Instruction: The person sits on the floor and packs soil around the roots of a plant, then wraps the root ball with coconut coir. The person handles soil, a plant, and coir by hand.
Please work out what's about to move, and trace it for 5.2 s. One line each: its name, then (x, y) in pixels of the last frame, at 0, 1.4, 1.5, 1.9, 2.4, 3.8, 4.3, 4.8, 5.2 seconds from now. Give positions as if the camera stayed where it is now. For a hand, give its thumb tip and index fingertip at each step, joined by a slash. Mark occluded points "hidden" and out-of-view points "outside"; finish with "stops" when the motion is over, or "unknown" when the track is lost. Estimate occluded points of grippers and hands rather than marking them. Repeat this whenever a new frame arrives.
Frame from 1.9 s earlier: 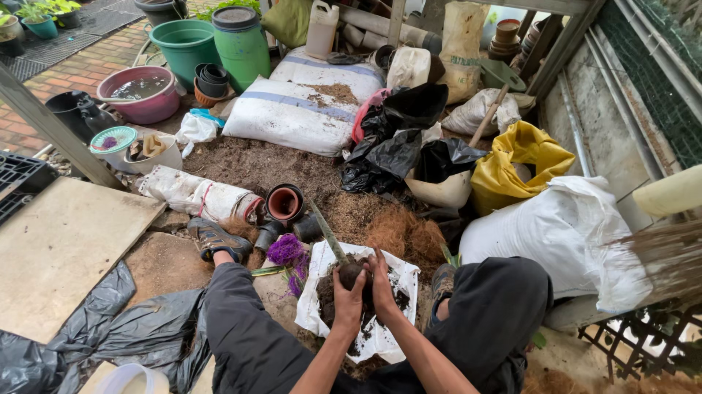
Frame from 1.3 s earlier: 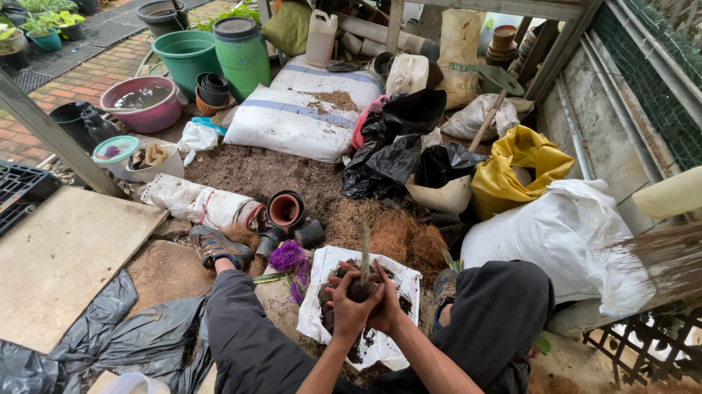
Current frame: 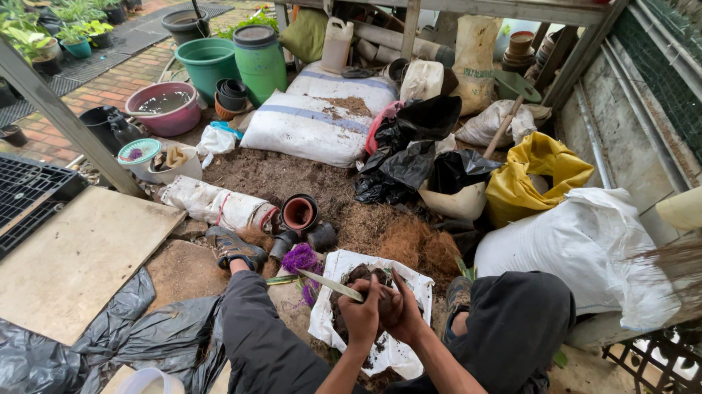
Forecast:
snake plant with soil root ball: (371, 297) (366, 296) (363, 294) (342, 289) (326, 296) (333, 308) (339, 315) (334, 321) (356, 331)
left hand: (375, 276)/(380, 292) (379, 298)/(362, 282) (380, 301)/(360, 284) (354, 284)/(332, 283) (332, 288)/(320, 291) (339, 297)/(329, 303) (348, 306)/(325, 314) (334, 310)/(331, 305) (364, 327)/(352, 318)
right hand: (399, 269)/(375, 287) (393, 257)/(371, 261) (389, 260)/(374, 268) (392, 309)/(397, 317) (382, 315)/(380, 324) (374, 325)/(370, 325) (378, 317)/(380, 317) (355, 295)/(356, 288) (369, 311)/(372, 310)

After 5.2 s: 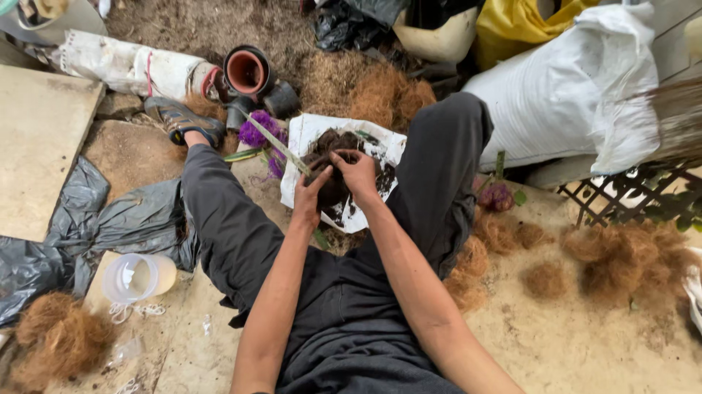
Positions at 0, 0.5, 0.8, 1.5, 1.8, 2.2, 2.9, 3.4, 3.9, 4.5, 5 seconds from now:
snake plant with soil root ball: (319, 176) (318, 181) (318, 179) (308, 178) (309, 180) (311, 175) (318, 173) (320, 169) (324, 164) stops
left hand: (326, 172)/(315, 165) (320, 173)/(320, 169) (321, 171)/(322, 165) (304, 166)/(304, 161) (306, 164)/(305, 159) (309, 161)/(312, 156) (311, 155)/(322, 152) (327, 161)/(322, 156) (320, 155)/(328, 158) (313, 155)/(320, 150) (306, 150)/(321, 146)
right hand: (331, 156)/(335, 155) (329, 167)/(334, 162) (330, 163)/(332, 160) (318, 164)/(320, 157) (333, 156)/(335, 150) (330, 161)/(330, 152) (335, 163)/(336, 157) (336, 159)/(334, 157) (335, 159)/(338, 160) (342, 154)/(336, 151) (339, 156)/(336, 150)

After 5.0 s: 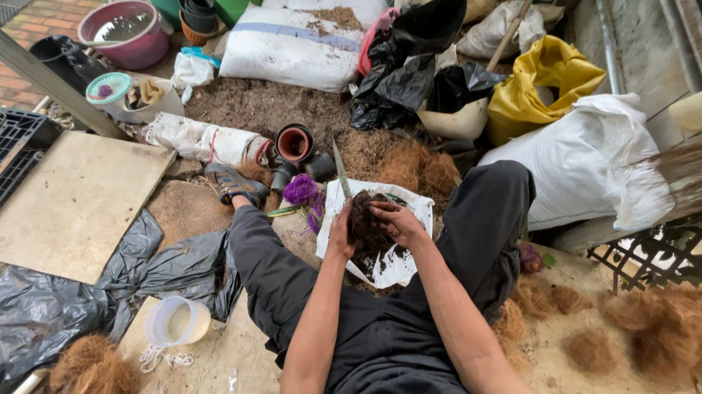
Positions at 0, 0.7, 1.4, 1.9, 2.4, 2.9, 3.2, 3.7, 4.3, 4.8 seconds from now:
snake plant with soil root ball: (359, 213) (357, 214) (358, 214) (360, 213) (362, 213) (365, 214) (363, 214) (364, 214) (377, 209) (380, 208)
left hand: (347, 203)/(359, 201) (352, 206)/(356, 201) (362, 210)/(359, 201) (361, 211)/(359, 201) (356, 207)/(359, 202) (355, 206)/(358, 200) (352, 206)/(356, 200) (354, 204)/(353, 199) (354, 206)/(364, 194) (383, 215)/(367, 199)

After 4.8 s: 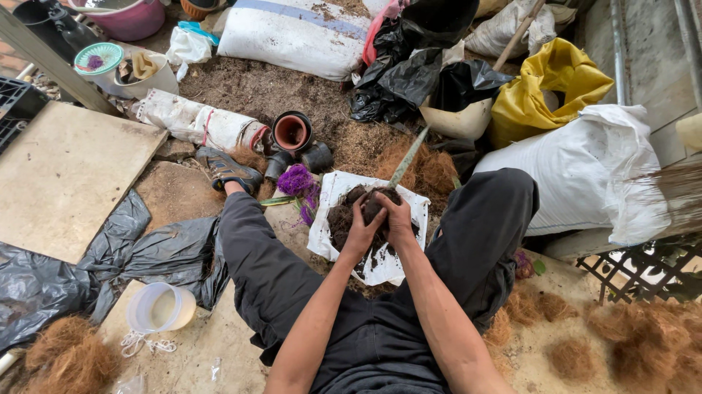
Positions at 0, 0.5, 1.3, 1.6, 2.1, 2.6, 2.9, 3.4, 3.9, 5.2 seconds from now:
left hand: (383, 211)/(368, 193) (376, 210)/(374, 207) (359, 196)/(365, 224) (369, 203)/(366, 200) (382, 211)/(365, 195) (391, 217)/(376, 210) (375, 206)/(369, 199) (380, 206)/(367, 197) (382, 212)/(383, 209) (374, 204)/(375, 214)
right hand: (379, 193)/(381, 191) (378, 190)/(379, 186) (382, 190)/(378, 182) (384, 190)/(384, 185) (385, 188)/(385, 169) (379, 191)/(386, 183) (388, 188)/(389, 169) (383, 188)/(388, 181) (391, 191)/(386, 170) (395, 184)/(389, 184)

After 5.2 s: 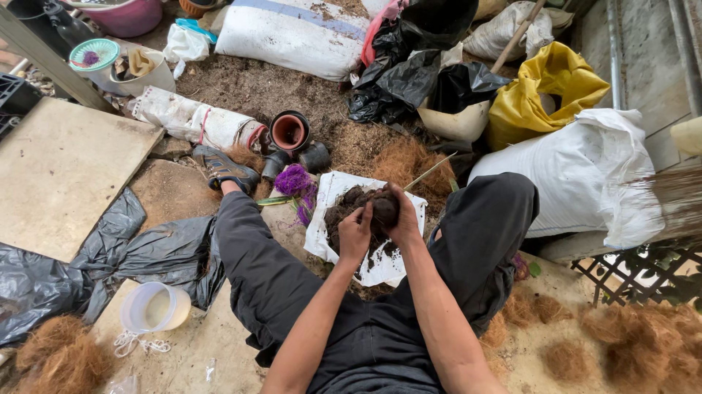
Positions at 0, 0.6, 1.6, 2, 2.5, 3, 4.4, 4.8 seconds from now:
left hand: (372, 206)/(372, 216) (377, 212)/(374, 206) (363, 207)/(370, 209) (363, 210)/(368, 207) (372, 214)/(373, 209) (382, 224)/(372, 204) (368, 203)/(363, 192) (373, 203)/(365, 192)
right hand: (394, 186)/(387, 186) (403, 188)/(380, 180) (377, 193)/(374, 187) (393, 184)/(375, 183) (399, 185)/(380, 187) (407, 181)/(385, 185) (389, 188)/(374, 190) (382, 191)/(372, 191)

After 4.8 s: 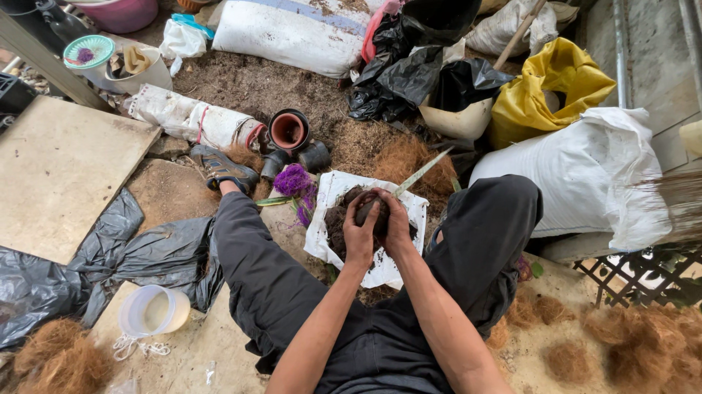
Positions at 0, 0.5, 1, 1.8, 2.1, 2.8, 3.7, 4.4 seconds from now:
left hand: (376, 206)/(368, 194) (351, 204)/(360, 195) (350, 209)/(357, 191) (359, 207)/(354, 195) (363, 206)/(355, 194) (371, 210)/(359, 192) (380, 209)/(364, 191) (389, 216)/(372, 191)
right hand: (385, 193)/(375, 193) (379, 195)/(366, 185) (371, 201)/(369, 184) (374, 200)/(365, 183) (376, 193)/(364, 188) (379, 191)/(368, 188) (386, 187)/(373, 181) (385, 185)/(370, 192)

